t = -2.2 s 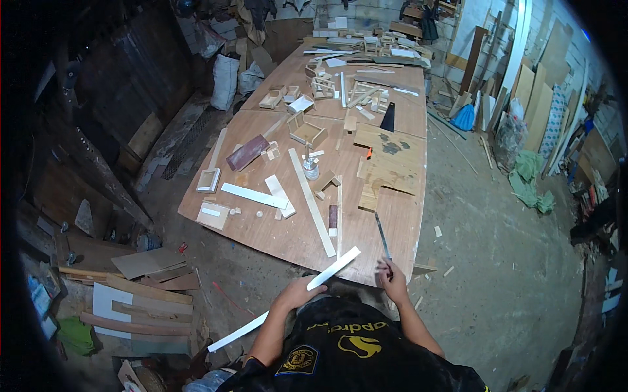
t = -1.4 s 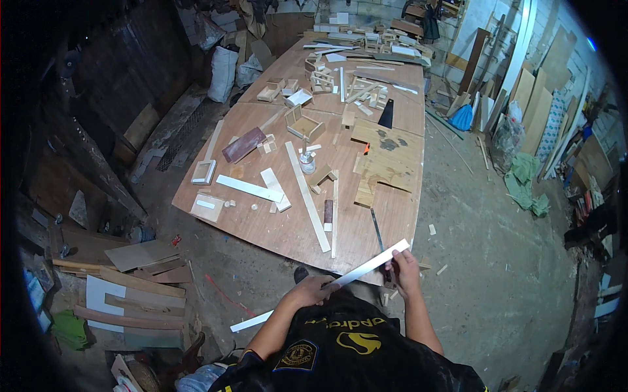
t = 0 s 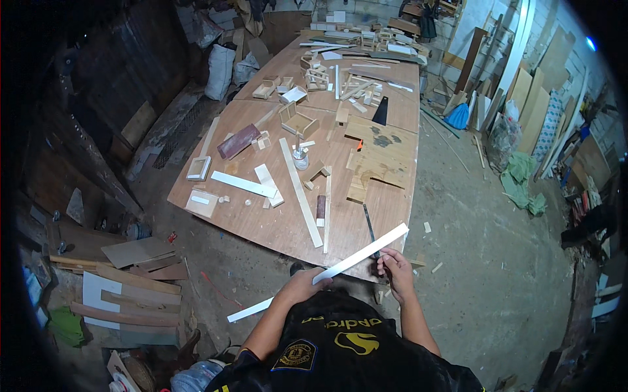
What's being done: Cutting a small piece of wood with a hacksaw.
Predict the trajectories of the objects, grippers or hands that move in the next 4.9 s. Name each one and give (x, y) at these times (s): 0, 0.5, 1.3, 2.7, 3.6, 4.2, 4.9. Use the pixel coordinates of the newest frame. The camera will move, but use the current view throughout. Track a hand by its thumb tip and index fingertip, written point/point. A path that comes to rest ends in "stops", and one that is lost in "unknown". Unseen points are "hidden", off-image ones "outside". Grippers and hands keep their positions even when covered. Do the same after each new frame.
long white wooden strip: (322, 277) (324, 277) (304, 279) (256, 231) (264, 220) (259, 223) (270, 221)
left hand: (330, 280)/(328, 275) (332, 282)/(328, 275) (315, 280)/(312, 275) (263, 231)/(263, 224) (274, 219)/(277, 216) (265, 216)/(264, 222) (278, 219)/(275, 224)
right hand: (385, 257)/(381, 251) (388, 262)/(384, 256) (358, 262)/(356, 258) (305, 193)/(302, 198) (295, 200)/(293, 203) (302, 224)/(303, 216) (311, 219)/(308, 215)

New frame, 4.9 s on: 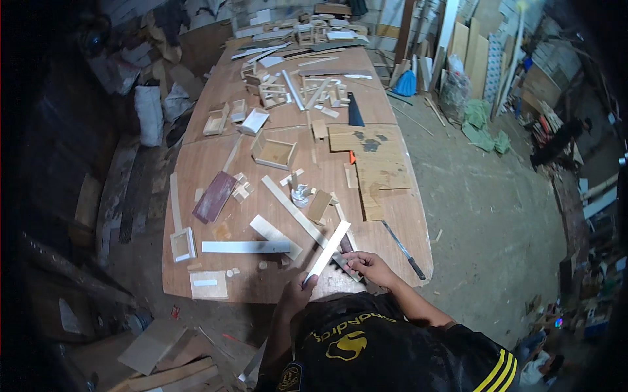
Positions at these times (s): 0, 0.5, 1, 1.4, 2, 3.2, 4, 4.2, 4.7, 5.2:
long white wooden strip: (306, 282) (328, 280) (355, 293) (378, 290) (349, 277) (318, 273) (319, 286) (318, 292) stops
left hand: (315, 277)/(311, 281) (346, 278)/(337, 272) (387, 293)/(379, 282) (404, 291)/(405, 277) (371, 280)/(375, 269) (345, 275)/(348, 266) (340, 291)/(344, 282) (344, 298)/(348, 289) (353, 300)/(358, 291) (354, 294)/(354, 286)
right hand: (350, 263)/(342, 258) (372, 272)/(367, 263) (408, 275)/(401, 268) (434, 277)/(427, 273) (435, 283)/(428, 278) (407, 282)/(405, 279) (397, 290)/(397, 281) (398, 288)/(397, 278) (393, 295)/(393, 286) (396, 290)/(394, 284)

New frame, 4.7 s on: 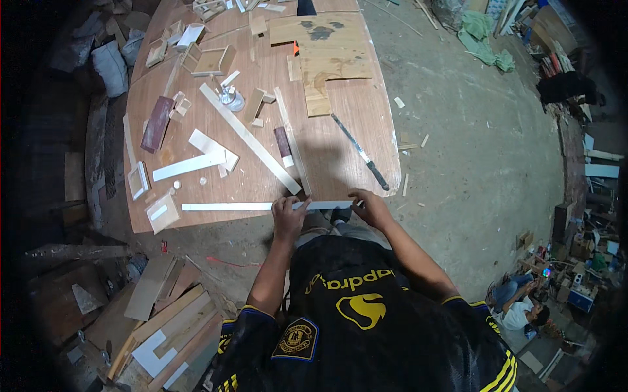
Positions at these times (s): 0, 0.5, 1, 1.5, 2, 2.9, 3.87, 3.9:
long white wooden strip: (269, 206) (271, 203) (270, 204) (258, 212) stops
left hand: (306, 212)/(310, 201) (307, 204)/(305, 196) (270, 200)/(252, 195) (262, 187)/(227, 195) (270, 190)/(232, 199) (277, 197)/(234, 195) stops
right hand: (351, 207)/(350, 196) (358, 200)/(354, 193) (352, 196)/(351, 184) (325, 183)/(324, 160) (332, 181)/(325, 163) stops

